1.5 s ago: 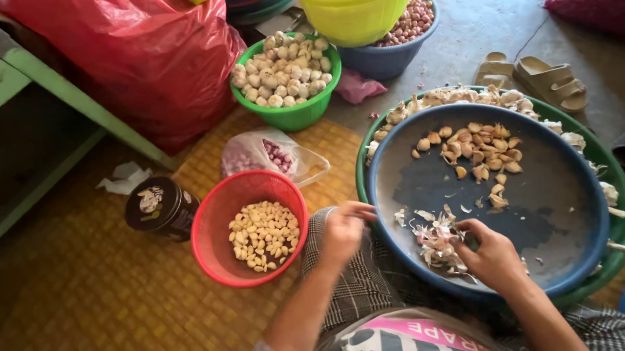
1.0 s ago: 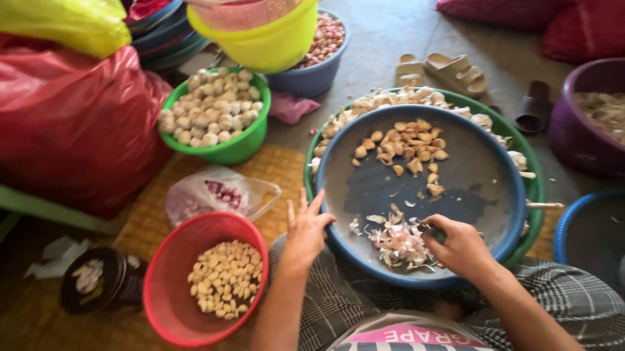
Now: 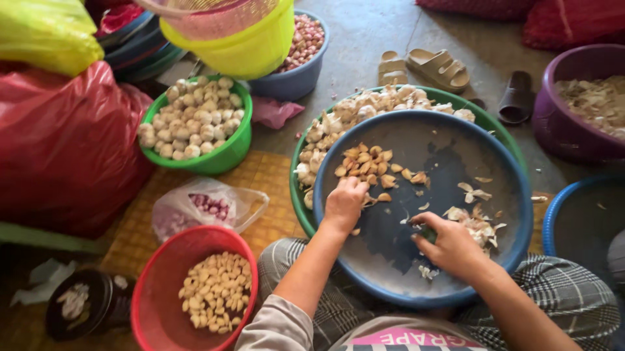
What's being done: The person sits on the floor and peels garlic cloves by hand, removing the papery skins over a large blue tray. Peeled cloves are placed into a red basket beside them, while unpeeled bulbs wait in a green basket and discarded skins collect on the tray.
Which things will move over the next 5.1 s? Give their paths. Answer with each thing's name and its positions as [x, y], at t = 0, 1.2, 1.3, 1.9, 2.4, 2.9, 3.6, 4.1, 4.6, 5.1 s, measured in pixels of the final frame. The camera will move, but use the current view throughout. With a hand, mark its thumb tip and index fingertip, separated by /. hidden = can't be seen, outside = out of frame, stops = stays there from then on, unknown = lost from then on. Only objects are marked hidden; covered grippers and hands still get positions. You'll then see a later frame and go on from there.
small green-handled knife: [423, 230] [494, 138] [480, 155] [489, 126] [471, 134] [475, 149] [492, 171] [476, 157] [464, 159] [463, 160]
garlic clove: hidden [429, 171] [434, 166] [465, 134] [459, 136] [467, 154] [478, 164] [464, 158] [451, 153] [450, 155]
left hand: [360, 193]/[365, 186] [429, 166]/[429, 163] [440, 167]/[439, 167] [460, 136]/[456, 135] [454, 141]/[449, 141] [469, 160]/[460, 160] [473, 166]/[477, 161] [462, 159]/[464, 151] [451, 156]/[443, 150] [455, 159]/[443, 149]
right hand: [416, 238]/[415, 222] [482, 147]/[476, 143] [474, 162]/[471, 145] [489, 136]/[482, 123] [470, 141]/[468, 126] [479, 152]/[475, 146] [495, 153]/[486, 164] [483, 145]/[472, 146] [467, 162]/[459, 153] [469, 162]/[462, 151]

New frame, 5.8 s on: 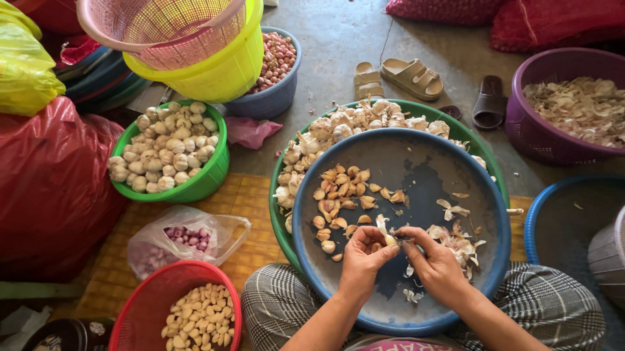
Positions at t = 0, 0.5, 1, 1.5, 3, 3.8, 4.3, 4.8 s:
small green-handled knife: [407, 242] [406, 241] [406, 244] [407, 244] [428, 232] [305, 301] [322, 328] [352, 307]
garlic clove: [390, 240] [389, 238] [390, 239] [390, 243] [388, 245] [164, 342] hidden hidden
garlic clove: hidden hidden hidden hidden hidden outside [307, 326] [343, 308]
left hand: [394, 248]/[383, 236] [390, 244]/[384, 233] [390, 244]/[386, 232] [392, 249]/[385, 242] [386, 246]/[393, 239] [177, 346]/[164, 338] [314, 332]/[306, 314] [349, 310]/[340, 305]
right hand: [406, 246]/[399, 235] [408, 248]/[398, 236] [410, 247]/[397, 232] [406, 249]/[399, 234] [430, 233]/[424, 223] [300, 317]/[294, 300] [328, 339]/[318, 320] [353, 318]/[348, 295]

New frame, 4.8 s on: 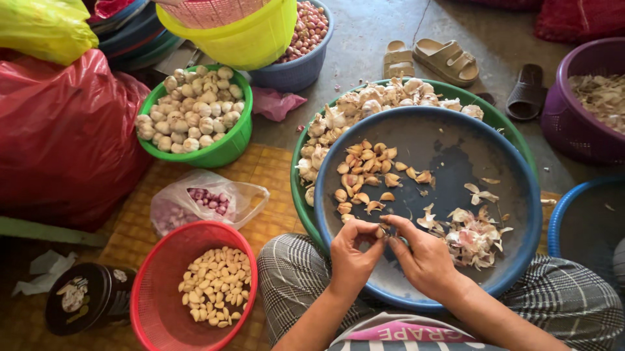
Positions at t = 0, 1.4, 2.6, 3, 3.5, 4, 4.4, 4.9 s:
small green-handled knife: [391, 230] hidden [407, 212] [424, 218] [424, 224] [434, 213] [454, 207] [433, 216]
garlic clove: [380, 232] [397, 220] [394, 214] [412, 216] [406, 228] [398, 225] [344, 209] hidden
left hand: [385, 236]/[377, 229] [392, 224]/[393, 220] [388, 220]/[387, 213] [413, 237]/[404, 224] [408, 237]/[400, 223] [396, 225]/[405, 218] [356, 206]/[362, 201] [370, 187]/[369, 183]
right hand: [392, 241]/[387, 218] [405, 220]/[402, 219] [409, 223]/[405, 206] [411, 224]/[413, 219] [411, 229]/[411, 222] [422, 219]/[422, 222] [444, 212]/[445, 184] [422, 219]/[422, 203]

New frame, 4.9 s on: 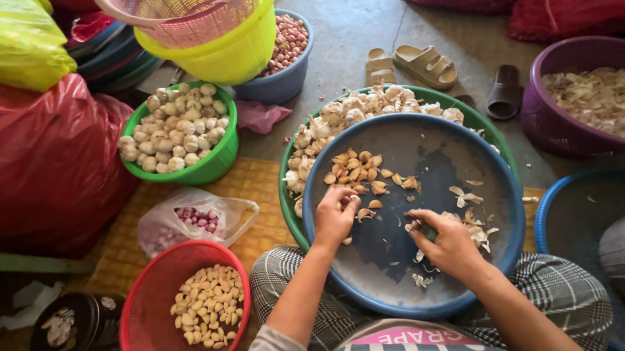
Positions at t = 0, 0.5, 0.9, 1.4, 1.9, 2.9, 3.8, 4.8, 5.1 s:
small green-handled knife: [422, 226] [406, 218] [398, 240] [402, 242] [408, 241] [403, 240] [408, 240] [422, 240] [423, 242]
garlic clove: [353, 200] [387, 229] [387, 239] [398, 246] [396, 242] [389, 240] [388, 234] [400, 247] [400, 248]
left hand: [356, 200]/[355, 196] [383, 233]/[382, 226] [383, 241]/[380, 238] [402, 249]/[396, 248] [387, 235]/[393, 234] [386, 243]/[388, 231] [389, 241]/[384, 227] [407, 253]/[402, 240] [405, 255]/[404, 240]
right hand: [410, 230]/[410, 213] [406, 229]/[399, 212] [399, 249]/[395, 227] [405, 245]/[403, 234] [411, 235]/[404, 243] [406, 247]/[396, 238] [410, 246]/[399, 232] [414, 246]/[416, 228] [413, 246]/[412, 234]

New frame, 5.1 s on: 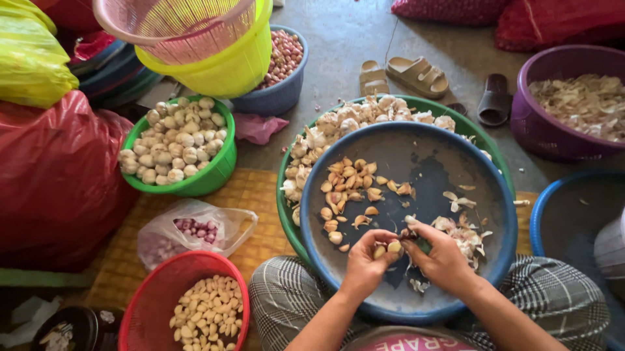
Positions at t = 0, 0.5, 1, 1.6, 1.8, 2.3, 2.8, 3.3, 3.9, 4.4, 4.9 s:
small green-handled knife: [415, 240] [434, 214] [411, 228] [414, 238] [400, 242] [361, 253] [385, 257] [380, 257] [393, 245] [389, 247] [379, 251]
garlic clove: [379, 252] [372, 245] [372, 259] [366, 277] [365, 278] hidden hidden hidden hidden hidden hidden
garlic clove: [394, 247] [376, 232] [374, 244] [368, 260] [367, 263] [194, 322] hidden hidden hidden hidden hidden
pale garlic clove: [335, 237] [335, 237] [335, 237] [335, 237] [335, 237] [335, 237] [351, 244] [368, 252] [361, 251] [372, 247] [373, 247]
left hand: [398, 253]/[396, 238] [374, 231]/[377, 224] [363, 238]/[369, 235] [357, 248]/[364, 248] [358, 252]/[365, 250] [209, 307]/[198, 294] [326, 251]/[325, 249] [361, 258]/[359, 253] [351, 251]/[355, 248] [368, 249]/[365, 247] [367, 254]/[364, 251]
right hand: [406, 244]/[405, 232] [418, 219]/[416, 213] [400, 236]/[396, 213] [397, 246]/[398, 218] [391, 257]/[388, 229] [356, 269]/[348, 242] [376, 269]/[370, 248] [366, 269]/[367, 254] [379, 254]/[376, 253] [378, 255]/[372, 241] [380, 258]/[374, 245]

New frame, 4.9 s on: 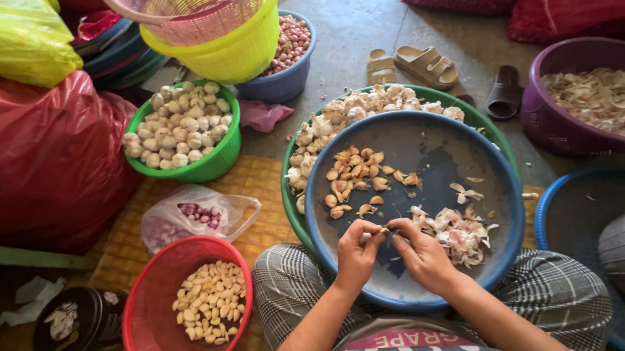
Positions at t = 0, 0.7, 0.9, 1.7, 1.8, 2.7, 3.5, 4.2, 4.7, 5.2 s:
small green-handled knife: [394, 231] [396, 227] [404, 224] [398, 220] [399, 219] [399, 223] [391, 227] [402, 219] [417, 225] [411, 223]
left hand: [382, 234]/[379, 231] [388, 229]/[387, 222] [374, 220]/[380, 213] [387, 225]/[383, 220] [386, 225]/[383, 220] [382, 223]/[382, 218] [381, 226]/[381, 224] [378, 228]/[378, 221] [382, 230]/[378, 223] [382, 233]/[381, 225]
right hand: [395, 238]/[390, 225] [399, 230]/[390, 225] [409, 222]/[399, 217] [398, 228]/[392, 213] [398, 225]/[392, 212] [401, 231]/[393, 214] [397, 234]/[391, 219] [405, 225]/[395, 218] [401, 227]/[404, 212] [399, 230]/[398, 210]

